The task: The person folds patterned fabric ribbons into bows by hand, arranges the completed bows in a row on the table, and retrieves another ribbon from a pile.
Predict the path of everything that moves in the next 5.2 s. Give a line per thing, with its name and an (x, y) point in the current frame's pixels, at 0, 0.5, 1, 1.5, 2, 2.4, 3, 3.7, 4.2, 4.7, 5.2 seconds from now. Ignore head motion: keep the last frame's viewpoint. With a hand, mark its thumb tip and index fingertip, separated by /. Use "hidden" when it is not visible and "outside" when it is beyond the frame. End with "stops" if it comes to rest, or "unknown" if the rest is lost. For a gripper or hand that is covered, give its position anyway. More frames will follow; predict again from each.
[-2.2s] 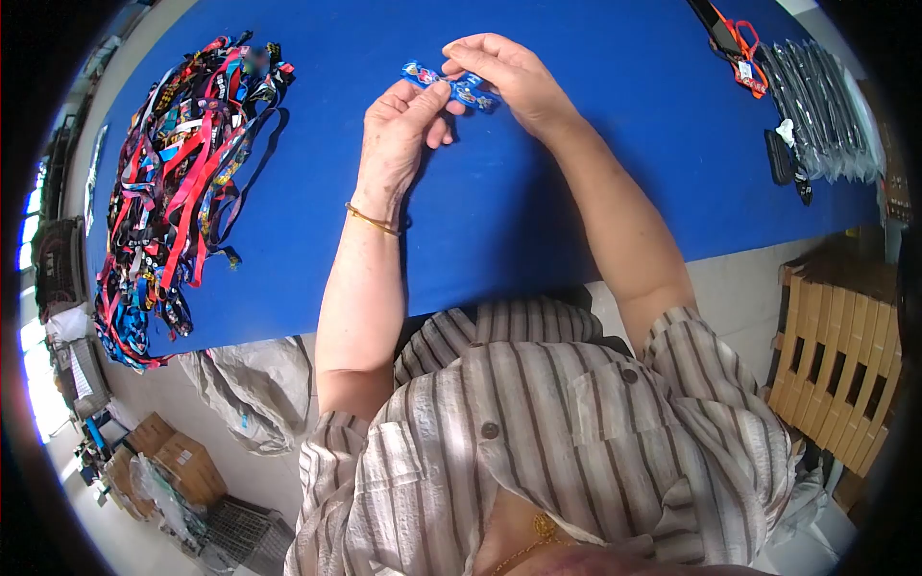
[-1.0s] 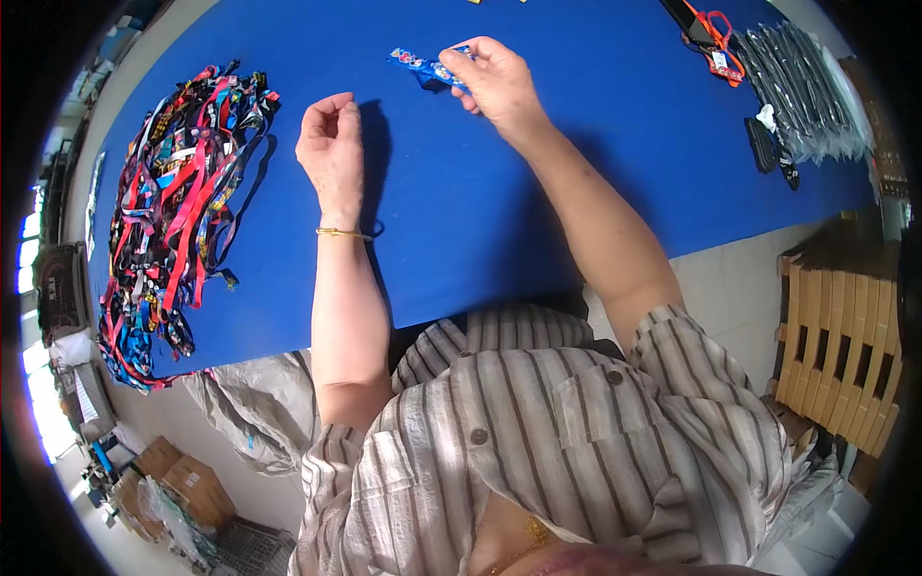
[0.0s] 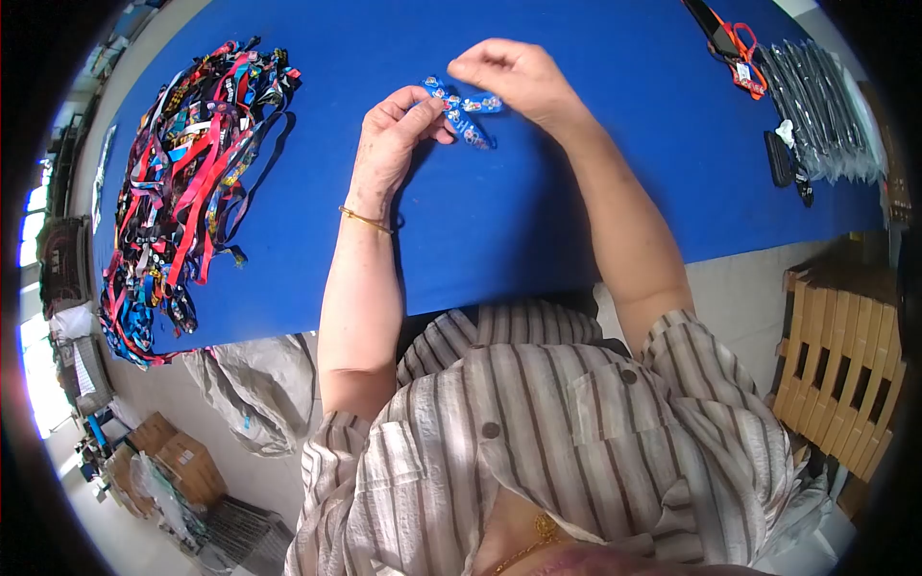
blue patterned ribbon: (455, 109) (454, 113) (456, 115) (454, 106) (438, 98) (440, 101) (438, 134) (447, 132) stops
left hand: (435, 97)/(445, 102) (443, 104)/(445, 105) (445, 104)/(446, 104) (441, 100)/(436, 102) (424, 91)/(422, 96) (422, 90)/(426, 92) (408, 146)/(400, 148) (434, 169)/(437, 129) (436, 171)/(435, 129) stops
right hand: (454, 64)/(456, 67) (445, 83)/(453, 87) (446, 89)/(452, 90) (445, 77)/(446, 79) (443, 67)/(444, 70) (442, 89)/(445, 90) (440, 129)/(462, 129) (449, 92)/(454, 86) (422, 114)/(422, 106) (424, 101)/(433, 95) (462, 109)/(471, 103)

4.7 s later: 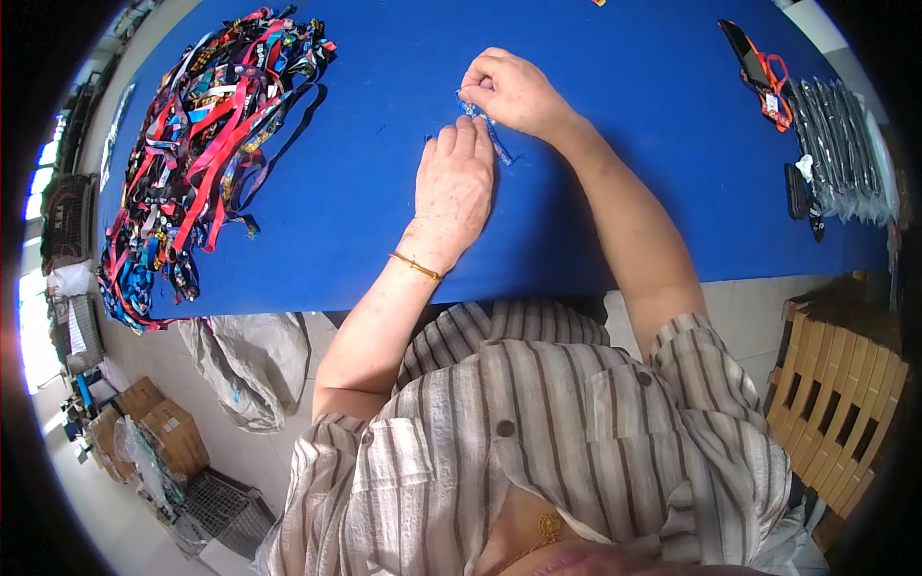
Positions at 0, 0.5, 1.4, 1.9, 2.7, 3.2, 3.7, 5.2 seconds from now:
blue patterned ribbon: (480, 118) (483, 120) (482, 120) (459, 101) (469, 91) (464, 93) (476, 128) (481, 119)
left hand: (476, 160)/(479, 118) (476, 162)/(480, 121) (493, 151)/(481, 123) (494, 155)/(482, 119) (499, 166)/(483, 121) (504, 177)/(482, 120) (453, 195)/(441, 154) (491, 145)/(482, 121)
right hand: (465, 90)/(474, 86) (503, 104)/(512, 99) (495, 171)/(520, 189) (483, 110)/(475, 107) (489, 142)/(469, 98) (494, 130)/(466, 101) (488, 143)/(460, 104) (507, 173)/(514, 169)

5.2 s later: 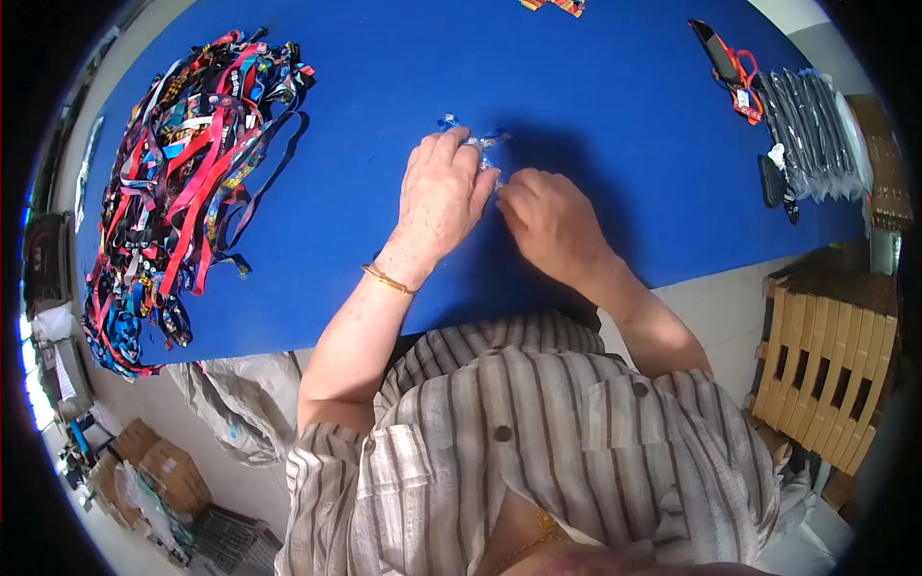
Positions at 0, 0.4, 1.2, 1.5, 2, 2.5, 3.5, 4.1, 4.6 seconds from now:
left hand: (487, 171)/(477, 147) (488, 173)/(478, 144) (489, 177)/(479, 143) (487, 180)/(478, 146) (488, 184)/(479, 149) (489, 187)/(479, 150) (489, 184)/(477, 150) (488, 183)/(476, 152) (500, 199)/(474, 146)
right hand: (506, 199)/(513, 195) (497, 143)/(500, 141) (485, 137)/(499, 131) (480, 140)/(501, 133) (483, 135)/(502, 127) (496, 167)/(511, 159) (511, 200)/(526, 192) (488, 160)/(497, 154) (511, 183)/(529, 176)

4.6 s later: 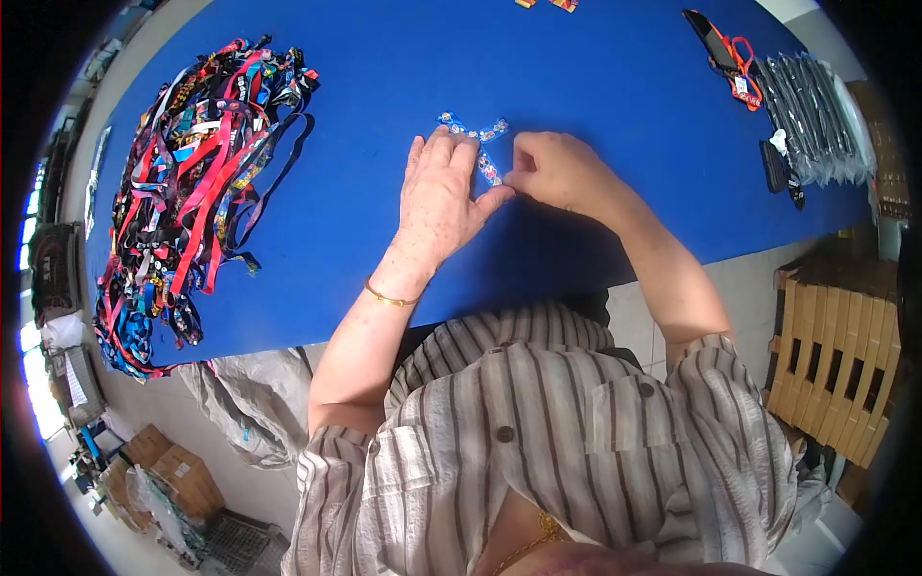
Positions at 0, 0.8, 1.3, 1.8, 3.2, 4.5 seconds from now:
blue patterned ribbon: (477, 143) (471, 138) (471, 135) (480, 132) (581, 50) (581, 50)
left hand: (501, 189)/(473, 138) (499, 190)/(474, 135) (498, 190)/(474, 143) (493, 178)/(472, 140) (465, 164)/(461, 140) (235, 156)/(228, 147)
right hand: (511, 172)/(529, 165) (439, 101)/(449, 92) (482, 126)/(481, 114) (495, 119)/(500, 115) (519, 90)/(497, 70) (470, 109)/(453, 93)

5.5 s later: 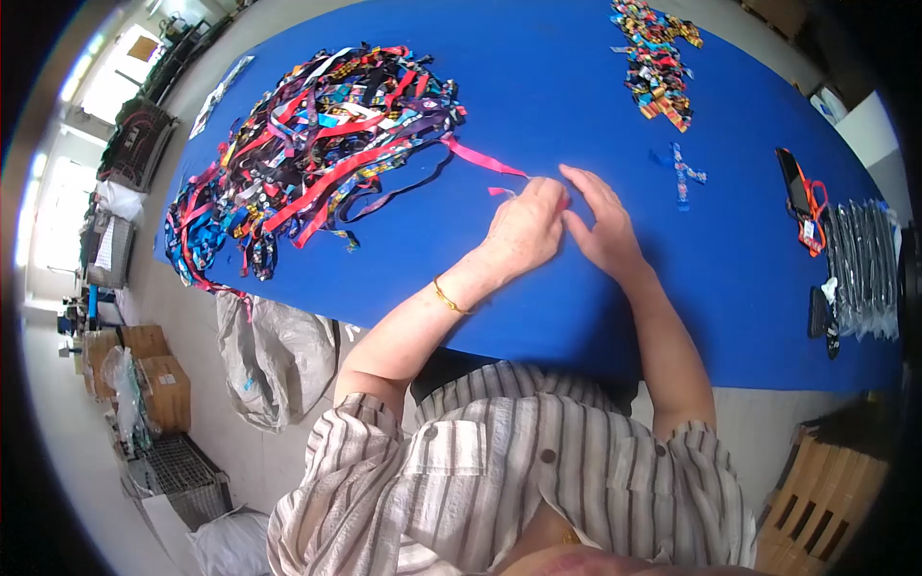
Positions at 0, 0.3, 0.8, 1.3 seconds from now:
pink and white patterned ribbon: (507, 170) (557, 190) (586, 192) (578, 191)
left hand: (554, 215)/(556, 195) (559, 197)/(559, 178) (555, 176)/(559, 183) (529, 171)/(534, 171)
right hand: (572, 212)/(568, 172) (581, 199)/(574, 184) (617, 187)/(601, 190) (619, 206)/(600, 207)

